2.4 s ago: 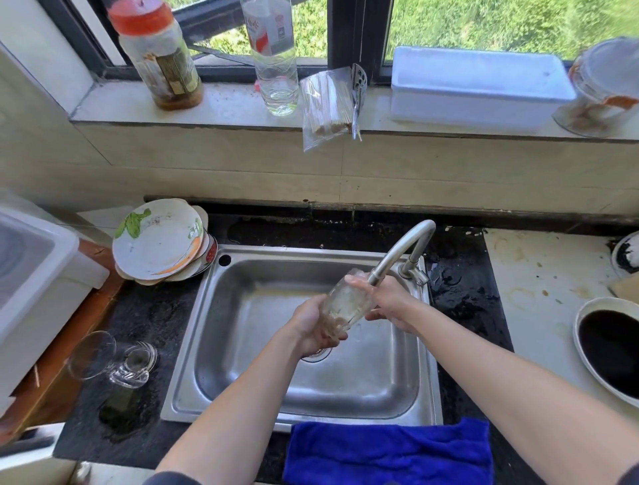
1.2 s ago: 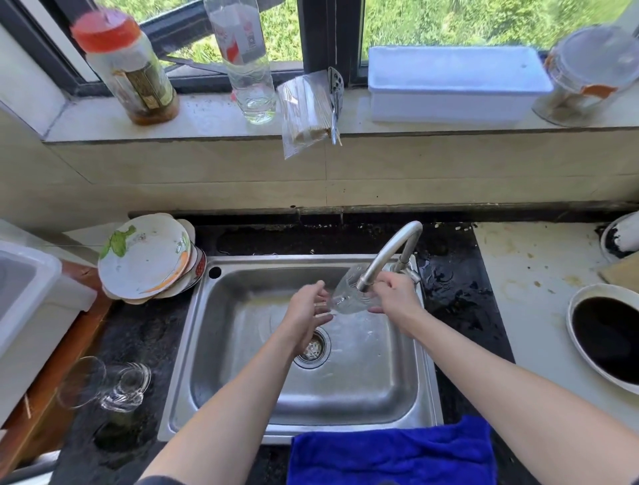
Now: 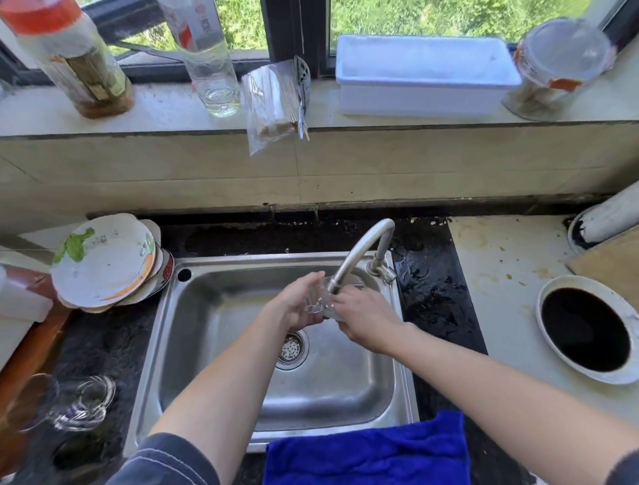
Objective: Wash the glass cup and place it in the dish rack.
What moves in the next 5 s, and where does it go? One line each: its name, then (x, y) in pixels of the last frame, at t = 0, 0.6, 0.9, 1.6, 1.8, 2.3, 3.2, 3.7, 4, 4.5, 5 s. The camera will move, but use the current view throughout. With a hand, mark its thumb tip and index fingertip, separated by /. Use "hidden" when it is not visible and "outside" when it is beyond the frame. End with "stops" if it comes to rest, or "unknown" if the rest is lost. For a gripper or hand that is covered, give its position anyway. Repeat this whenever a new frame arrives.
ribbed clear glass mug: (324, 300) (320, 305) (316, 308) (316, 306) (312, 308) (308, 307) (309, 310) (313, 317) (313, 314) (328, 314) (328, 318)
left hand: (324, 276)/(329, 290) (314, 295)/(315, 296) (309, 299)/(310, 300) (306, 290)/(310, 299) (303, 295)/(309, 302) (294, 288)/(306, 297) (296, 289)/(314, 299) (309, 304)/(311, 320) (306, 306)/(315, 317) (317, 280)/(328, 300) (316, 289)/(324, 308)
right hand: (339, 317)/(323, 302) (335, 322)/(319, 305) (332, 327)/(315, 312) (326, 325)/(309, 311) (344, 328)/(319, 314) (322, 330)/(312, 323) (320, 334)/(306, 329) (330, 340)/(320, 328) (318, 336)/(311, 335) (340, 288)/(340, 298) (338, 291)/(343, 307)

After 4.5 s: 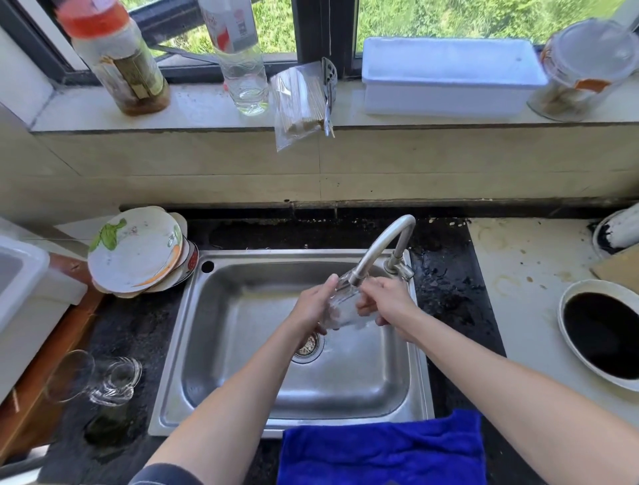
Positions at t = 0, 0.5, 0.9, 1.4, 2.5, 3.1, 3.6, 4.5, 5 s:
ribbed clear glass mug: (346, 306) (347, 311) (341, 292) (357, 303) (355, 300) (354, 301) (351, 314) (354, 307) (346, 307)
left hand: (337, 273)/(346, 293) (336, 282)/(343, 301) (319, 302)/(328, 301) (334, 305)/(340, 303) (339, 273)/(332, 287) (331, 279)/(342, 296) (354, 285)/(362, 308) (336, 264)/(343, 289) (340, 286)/(331, 287)
right hand: (360, 282)/(359, 291) (357, 284)/(362, 300) (334, 310)/(334, 284) (337, 279)/(352, 271) (364, 269)/(357, 280) (362, 271)/(364, 286) (370, 266)/(370, 290) (364, 276)/(360, 288) (346, 295)/(346, 297)

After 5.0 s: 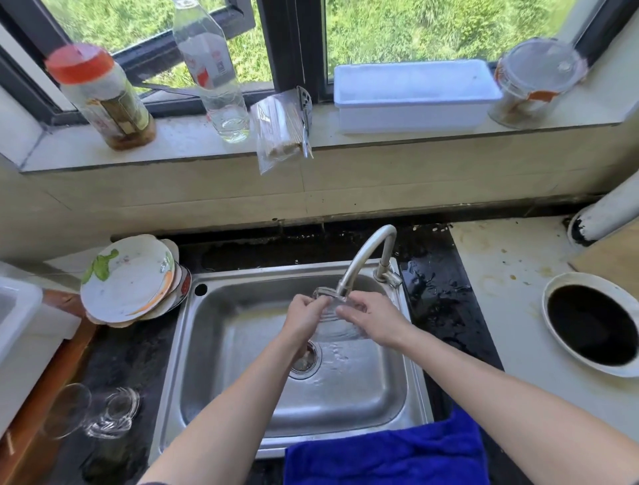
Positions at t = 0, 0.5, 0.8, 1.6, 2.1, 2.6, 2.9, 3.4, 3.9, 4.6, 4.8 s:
ribbed clear glass mug: (337, 318) (345, 327) (343, 321) (353, 308) (350, 324) (365, 357) (368, 388) outside hidden hidden hidden
left hand: (330, 298)/(322, 300) (334, 302)/(332, 313) (320, 309)/(324, 318) (334, 305)/(335, 301) (330, 308)/(328, 296) (313, 316)/(318, 318) (313, 338)/(317, 343) (456, 466)/outside outside unknown
right hand: (336, 306)/(336, 308) (342, 296)/(342, 287) (351, 281)/(341, 291) (352, 312)/(367, 292) (351, 321)/(355, 318) (365, 315)/(365, 324) (383, 351)/(379, 359) outside unknown

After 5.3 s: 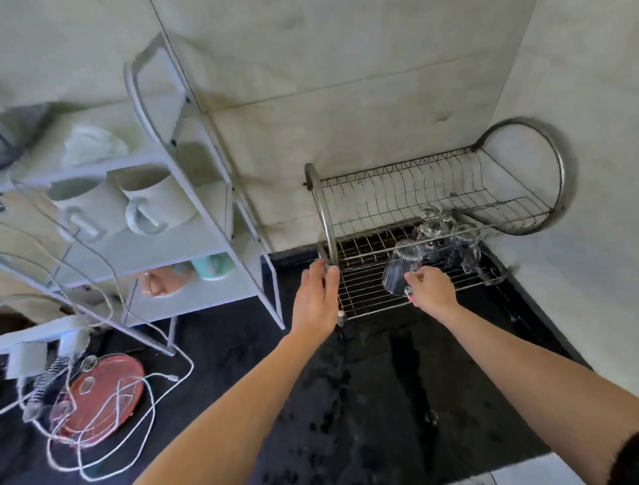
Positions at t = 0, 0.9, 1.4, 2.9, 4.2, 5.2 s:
ribbed clear glass mug: (401, 268) (389, 242) hidden hidden hidden hidden
left hand: (334, 267)/(330, 261) (292, 342)/(295, 344) outside unknown
right hand: (407, 272)/(413, 288) (367, 301)/(368, 284) outside unknown

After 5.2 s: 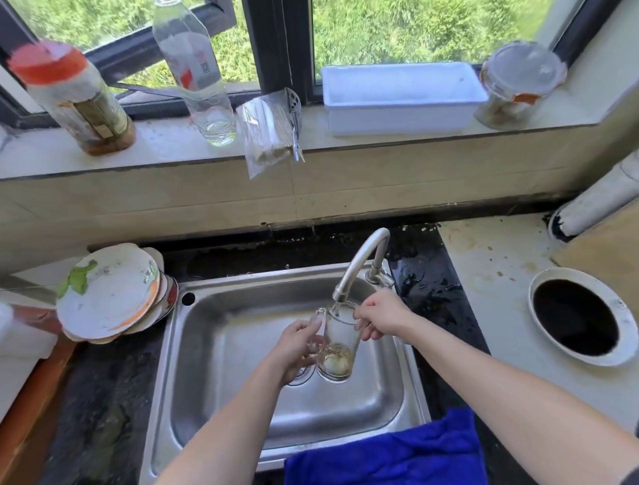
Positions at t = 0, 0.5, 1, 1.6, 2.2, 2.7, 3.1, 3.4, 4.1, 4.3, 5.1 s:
smooth clear glass mug: (338, 342) (323, 335) (320, 336) (324, 339) (320, 337) (318, 339) (325, 309) (336, 306) (318, 293) (326, 294) (325, 304)
left hand: (322, 322)/(323, 332) (312, 321)/(322, 340) (304, 325)/(320, 345) (306, 324)/(328, 335) (292, 317)/(319, 343) (293, 335)/(298, 340) (291, 317)/(306, 319) (315, 321)/(324, 322) (299, 315)/(301, 309) (303, 312)/(306, 306) (306, 303)/(313, 300)
right hand: (360, 313)/(360, 324) (346, 316)/(343, 306) (337, 320)/(350, 324) (340, 313)/(341, 316) (349, 312)/(347, 325) (346, 309)/(339, 327) (330, 320)/(337, 323) (354, 325)/(356, 323) (347, 322)/(319, 299) (340, 309)/(321, 292) (333, 313)/(333, 316)

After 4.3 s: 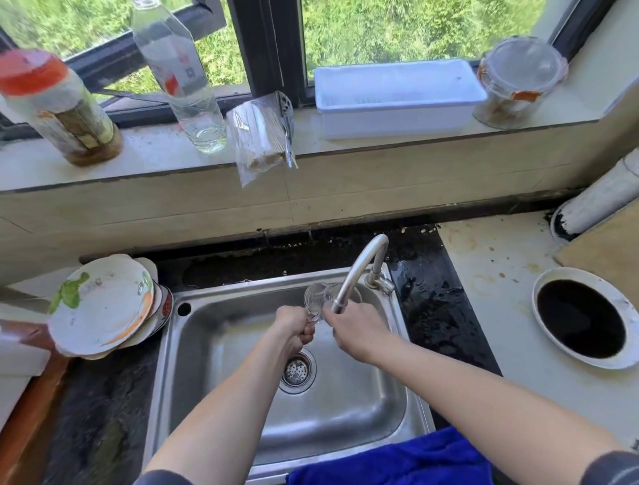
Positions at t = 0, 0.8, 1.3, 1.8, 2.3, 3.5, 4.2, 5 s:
smooth clear glass mug: (324, 302) (323, 313) (316, 317) (315, 330) (322, 331) (320, 333) (334, 331) (337, 331)
left hand: (301, 321)/(304, 315) (304, 312)/(311, 309) (321, 299)/(322, 309) (322, 312)/(321, 322) (309, 302)/(319, 317) (305, 318)/(320, 333) (317, 319)/(328, 333) (311, 297)/(317, 319)
right hand: (339, 319)/(319, 301) (332, 323)/(332, 325) (335, 332)/(322, 312) (345, 347)/(328, 337) (345, 352)/(320, 341) (329, 345)/(323, 331) (347, 321)/(357, 300) (347, 300)/(349, 315)

